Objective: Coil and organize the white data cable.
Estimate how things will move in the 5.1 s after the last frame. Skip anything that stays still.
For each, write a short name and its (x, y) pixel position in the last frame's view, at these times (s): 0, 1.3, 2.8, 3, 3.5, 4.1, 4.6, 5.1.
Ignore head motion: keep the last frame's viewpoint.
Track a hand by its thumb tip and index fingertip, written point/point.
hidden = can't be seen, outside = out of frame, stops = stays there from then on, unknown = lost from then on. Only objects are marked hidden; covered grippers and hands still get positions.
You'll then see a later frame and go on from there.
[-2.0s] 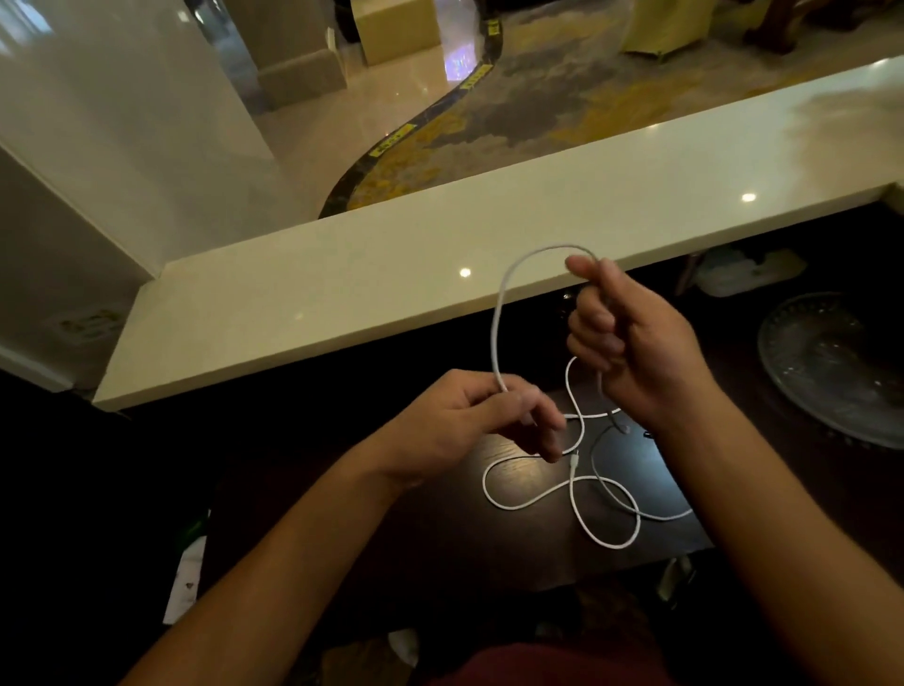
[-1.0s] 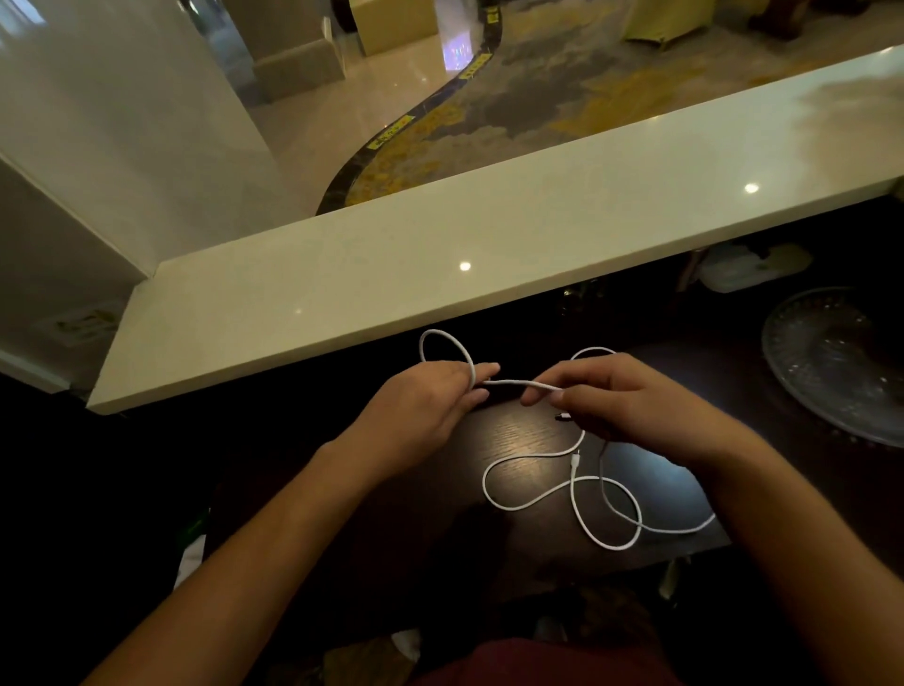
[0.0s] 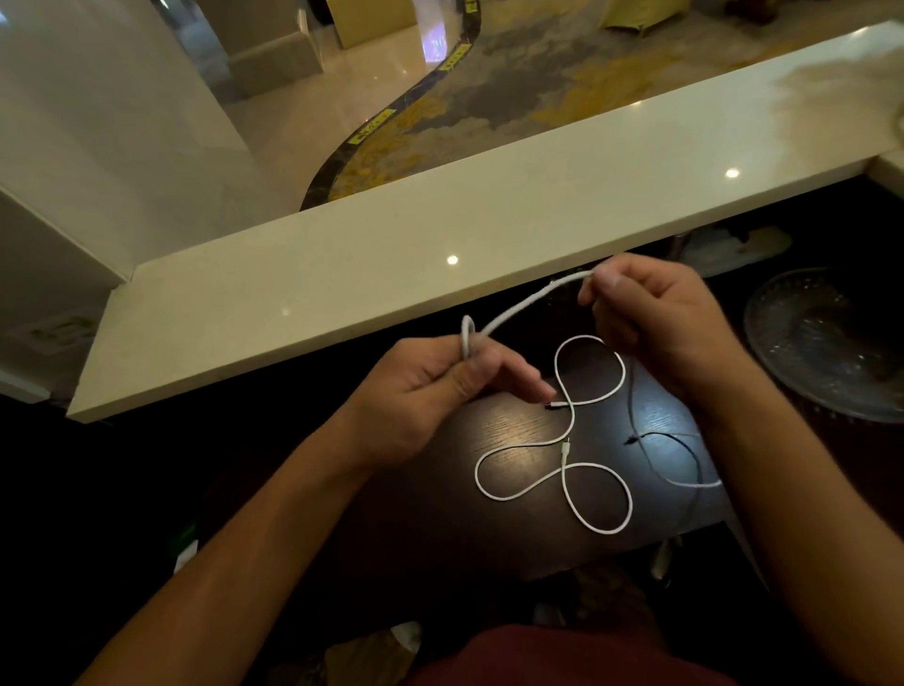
white data cable: (523, 304) (468, 375) (503, 384) (426, 323) (433, 343) (471, 395) (489, 422) (448, 412)
left hand: (487, 353)/(522, 377) (492, 389)/(494, 351) (524, 413)/(556, 393) (449, 332)/(487, 302) (453, 354)/(474, 334) (490, 422)/(488, 396) (515, 449)/(502, 451) (466, 448)/(447, 447)
right hand: (594, 272)/(584, 302) (509, 397)/(498, 409) (521, 323)/(528, 353) (508, 363)/(522, 397) (493, 390)/(509, 428) (498, 394)/(501, 395) (504, 411)/(465, 397) (478, 426)/(501, 445)

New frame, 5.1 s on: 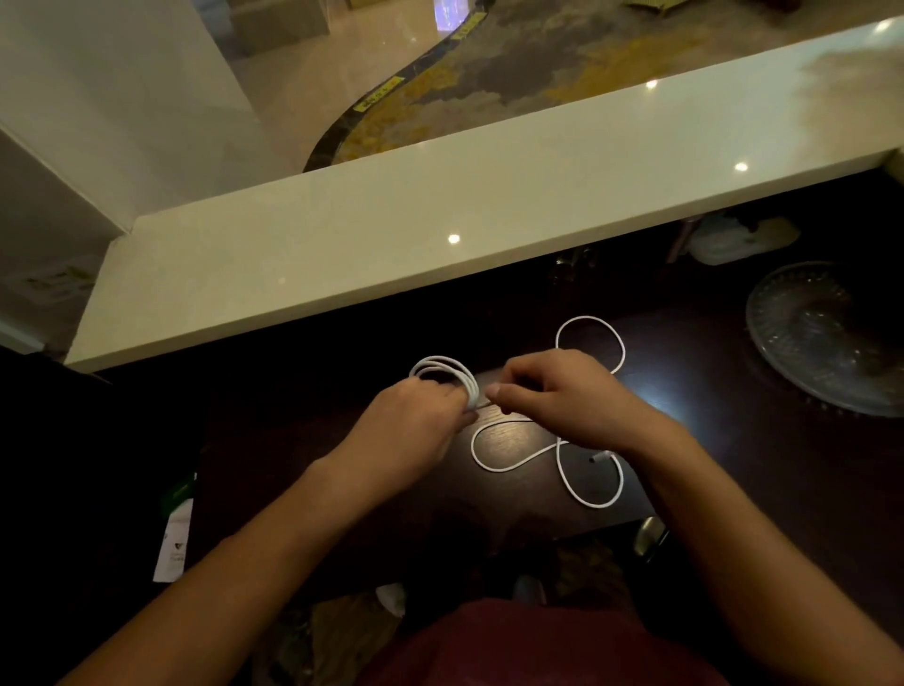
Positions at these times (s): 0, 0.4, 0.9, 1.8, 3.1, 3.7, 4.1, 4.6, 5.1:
white data cable: (455, 376) (453, 375) (465, 371) (430, 315) (445, 361) (503, 383) (443, 335) (447, 324) (460, 324)
left hand: (470, 413)/(452, 411) (473, 405)/(445, 408) (485, 396)/(477, 410) (461, 330)/(478, 324) (468, 386)/(476, 356) (503, 381)/(515, 430) (429, 306)/(476, 327) (403, 298)/(447, 333) (408, 298)/(448, 337)
right hand: (485, 391)/(506, 411) (492, 381)/(520, 403) (536, 370)/(517, 370) (475, 385)/(473, 409) (514, 374)/(518, 400) (501, 329)/(510, 357) (469, 350)/(454, 375) (480, 375)/(470, 371) (483, 368)/(466, 362)

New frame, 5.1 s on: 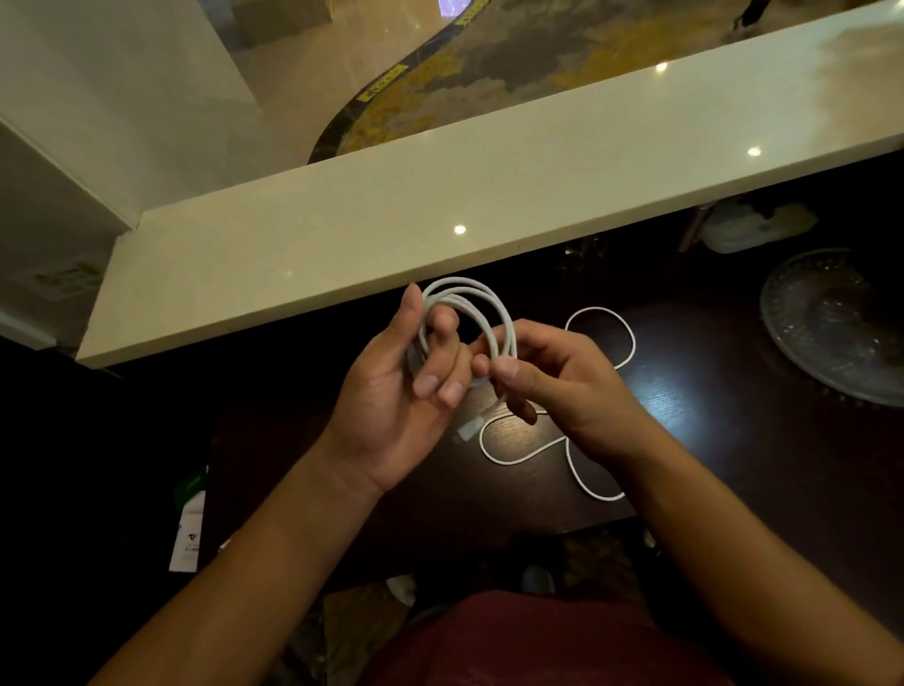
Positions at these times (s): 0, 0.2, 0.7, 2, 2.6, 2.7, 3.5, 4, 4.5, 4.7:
white data cable: (468, 318) (471, 324) (430, 324) (442, 353) (438, 355) (443, 354) (426, 345) (422, 356) (427, 362) (429, 360)
left hand: (414, 292)/(456, 332) (419, 299)/(462, 337) (370, 287)/(402, 320) (411, 348)/(444, 385) (397, 350)/(436, 391) (405, 346)/(442, 392) (380, 306)/(404, 356) (375, 315)/(394, 359) (393, 320)/(420, 362) (391, 320)/(425, 365)
right hand: (491, 363)/(474, 356) (497, 360)/(482, 355) (502, 365)/(499, 359) (448, 401)/(482, 411) (451, 383)/(483, 391) (444, 383)/(484, 386) (467, 369)/(461, 386) (554, 290)/(546, 308) (465, 371)/(463, 350) (451, 390)/(471, 379)

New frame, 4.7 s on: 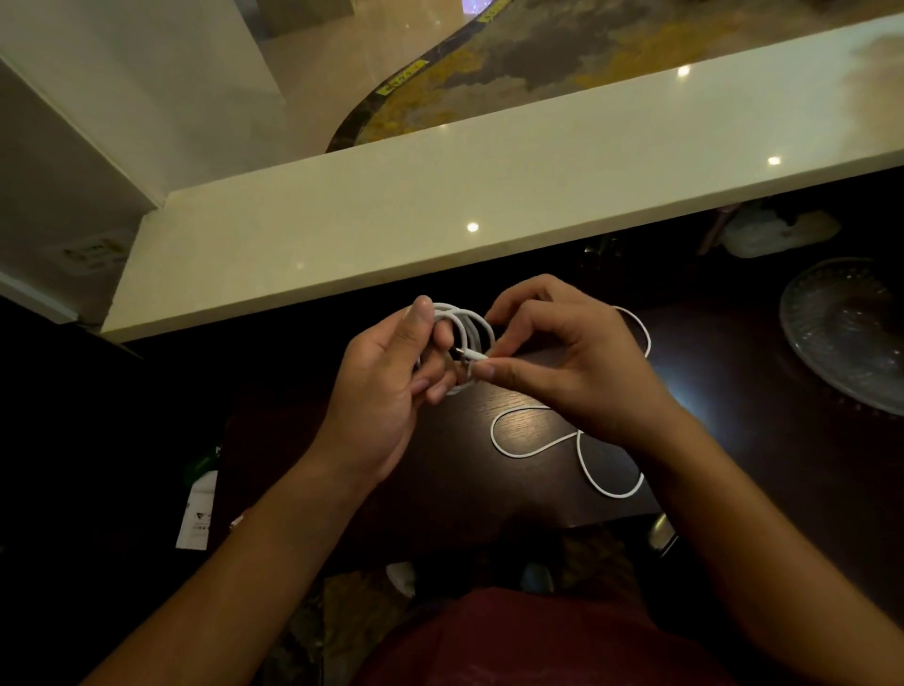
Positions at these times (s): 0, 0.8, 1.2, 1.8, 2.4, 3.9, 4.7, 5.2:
white data cable: (458, 341) (455, 342) (462, 350) (481, 358) (452, 345) (466, 340) (485, 322) (481, 345)
left hand: (422, 300)/(454, 346) (410, 306)/(448, 343) (433, 330)/(467, 373) (443, 334)/(476, 385) (397, 297)/(426, 342) (422, 309)/(454, 333) (405, 333)/(435, 333) (417, 353)/(438, 368)
right hand: (478, 372)/(498, 362) (483, 371)/(504, 360) (469, 394)/(495, 390) (474, 365)/(465, 384) (489, 350)/(486, 388) (475, 347)/(491, 357) (497, 331)/(508, 341) (480, 353)/(501, 358)

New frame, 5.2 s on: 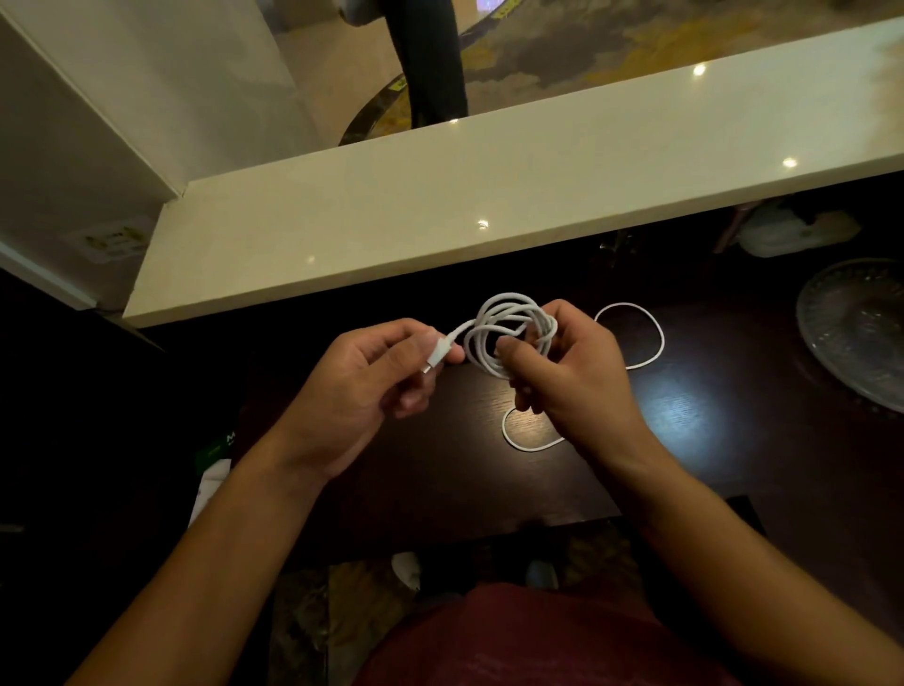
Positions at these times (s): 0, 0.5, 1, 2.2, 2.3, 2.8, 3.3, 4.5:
white data cable: (504, 332) (489, 333) (470, 337) (501, 313) (502, 314) (509, 332) (486, 313) (441, 304)
left hand: (443, 337)/(462, 353) (467, 352)/(470, 351) (462, 344)/(451, 336) (481, 347)/(492, 321) (486, 345)/(493, 325) (456, 355)/(461, 348) (467, 366)/(478, 324) (430, 320)/(430, 310)
right hand: (501, 341)/(522, 347) (482, 354)/(497, 357) (463, 385)/(480, 374) (507, 345)/(505, 338) (506, 345)/(505, 343) (521, 338)/(531, 341) (507, 347)/(495, 338) (508, 348)/(497, 334)

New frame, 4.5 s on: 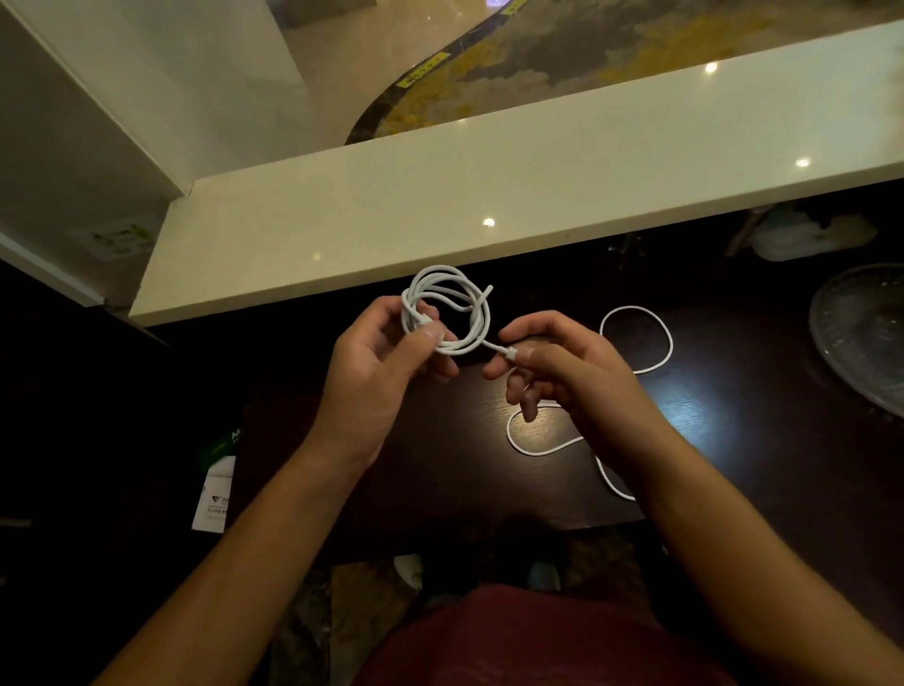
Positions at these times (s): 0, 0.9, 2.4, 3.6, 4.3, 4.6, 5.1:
white data cable: (446, 310) (461, 323) (469, 344) (454, 374) (457, 369) stops
left hand: (435, 327)/(435, 316) (484, 358)/(471, 324) (460, 347)/(439, 323) (482, 376)/(467, 315) (438, 390)/(467, 342) (460, 345)/(459, 334) (438, 354)/(449, 339)
right hand: (514, 355)/(503, 341) (480, 340)/(491, 323) (484, 349)/(490, 332) (510, 347)/(494, 348) (539, 328)/(521, 338) (537, 329)/(532, 330) (480, 358)/(477, 342)

